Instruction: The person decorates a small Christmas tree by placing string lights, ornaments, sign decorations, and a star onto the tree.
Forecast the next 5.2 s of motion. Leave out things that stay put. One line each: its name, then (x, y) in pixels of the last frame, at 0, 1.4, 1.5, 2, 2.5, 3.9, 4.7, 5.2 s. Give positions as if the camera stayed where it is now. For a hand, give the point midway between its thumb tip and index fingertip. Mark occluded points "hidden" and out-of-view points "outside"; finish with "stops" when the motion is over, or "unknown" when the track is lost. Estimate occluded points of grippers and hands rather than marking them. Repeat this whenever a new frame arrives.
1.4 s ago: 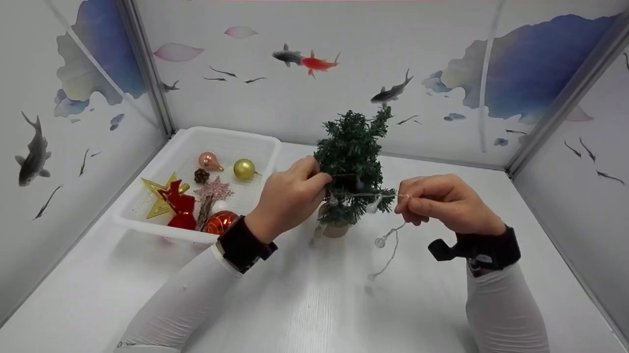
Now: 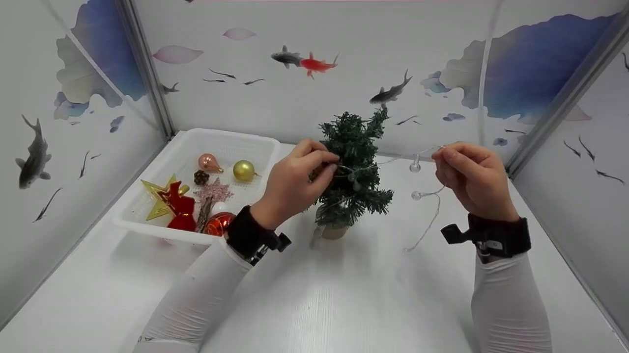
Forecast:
clear string lights: (383, 167) (376, 151) (376, 151) (376, 149) (376, 146) (345, 155) (343, 159) (342, 160)
left hand: (339, 166) (322, 159) (322, 159) (321, 156) (322, 156) (317, 120) (332, 133) (327, 135)
right hand: (443, 160) (423, 128) (421, 124) (414, 113) (414, 107) (367, 131) (355, 127) (354, 130)

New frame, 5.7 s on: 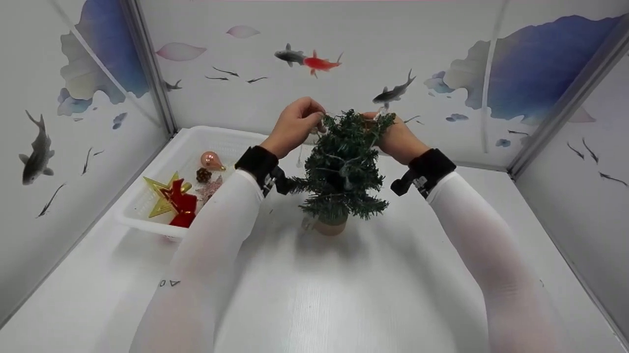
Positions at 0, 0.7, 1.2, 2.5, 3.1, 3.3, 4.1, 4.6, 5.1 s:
clear string lights: (345, 159) (341, 160) (338, 159) (337, 168) (334, 175) (349, 169) (366, 150) (363, 156) (356, 163)
left hand: (327, 118) (314, 134) (313, 133) (326, 151) (337, 159) (344, 159) (369, 141) (369, 145) (365, 147)
right hand: (363, 132) (373, 139) (368, 136) (363, 197) (342, 205) (372, 190) (412, 140) (395, 138) (376, 155)

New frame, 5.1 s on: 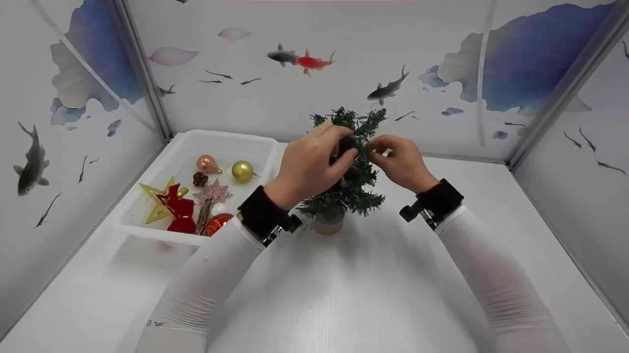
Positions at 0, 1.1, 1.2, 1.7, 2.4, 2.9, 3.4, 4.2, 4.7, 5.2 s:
clear string lights: (351, 162) (338, 162) stops
large red ball ornament: (218, 226) (218, 226) (218, 226) (218, 226) (218, 226) (218, 226) (222, 228) (232, 203) (265, 188) (282, 188)
left hand: (358, 145) (290, 156) (283, 152) (239, 142) (231, 187) (248, 215) (239, 226) (243, 199) (275, 180) (292, 178)
right hand: (371, 153) (382, 183) (380, 188) (360, 205) (339, 212) (333, 210) stops

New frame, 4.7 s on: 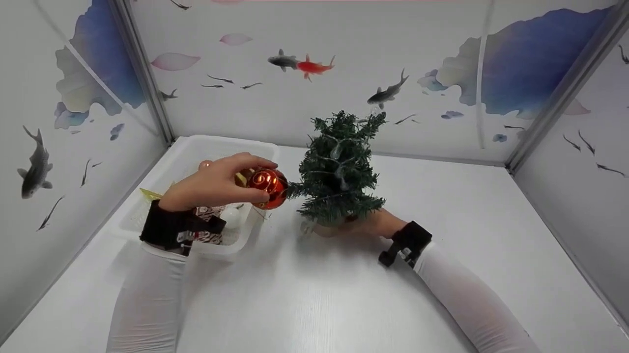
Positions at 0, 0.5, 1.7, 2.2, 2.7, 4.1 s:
large red ball ornament: (266, 188) (286, 187) (310, 184) (313, 193) (304, 210) (324, 241)
left hand: (276, 183) (293, 180) (311, 185) (314, 194) (310, 209) (339, 222)

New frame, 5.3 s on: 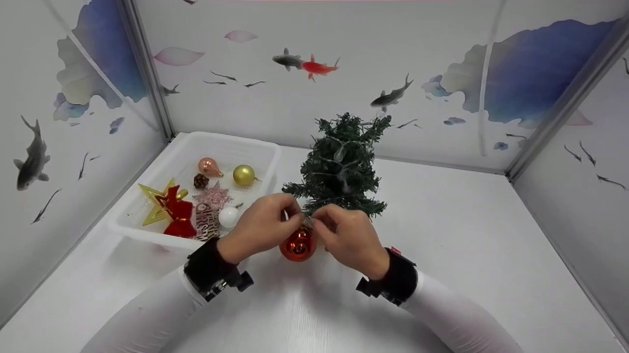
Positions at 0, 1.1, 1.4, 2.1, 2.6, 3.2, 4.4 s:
left hand: (305, 219) (308, 215) (308, 218) (309, 220) (306, 219) (280, 191) (211, 182)
right hand: (318, 223) (323, 220) (324, 222) (325, 227) (351, 213) (400, 168) (339, 217)

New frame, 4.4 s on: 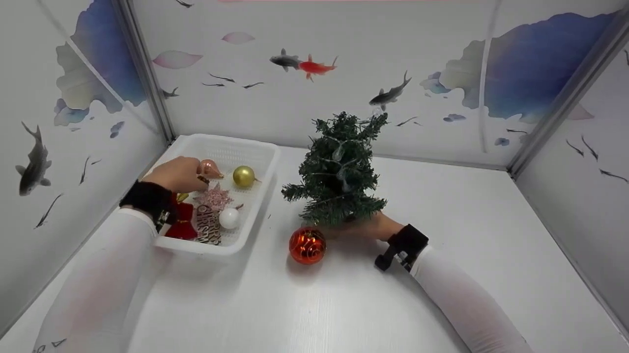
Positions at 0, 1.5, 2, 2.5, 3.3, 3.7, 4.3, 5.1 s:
pink teardrop ornament: (208, 170) (229, 152) (278, 148) (294, 169) (308, 189) (317, 205) (325, 222) (331, 221)
left hand: (210, 184) (239, 162) (289, 156) (309, 175) (323, 187) (334, 202) (342, 224) (348, 207)
right hand: (339, 216) (337, 217) (338, 217) (342, 215) (401, 160) (362, 193) (358, 201) (356, 196)

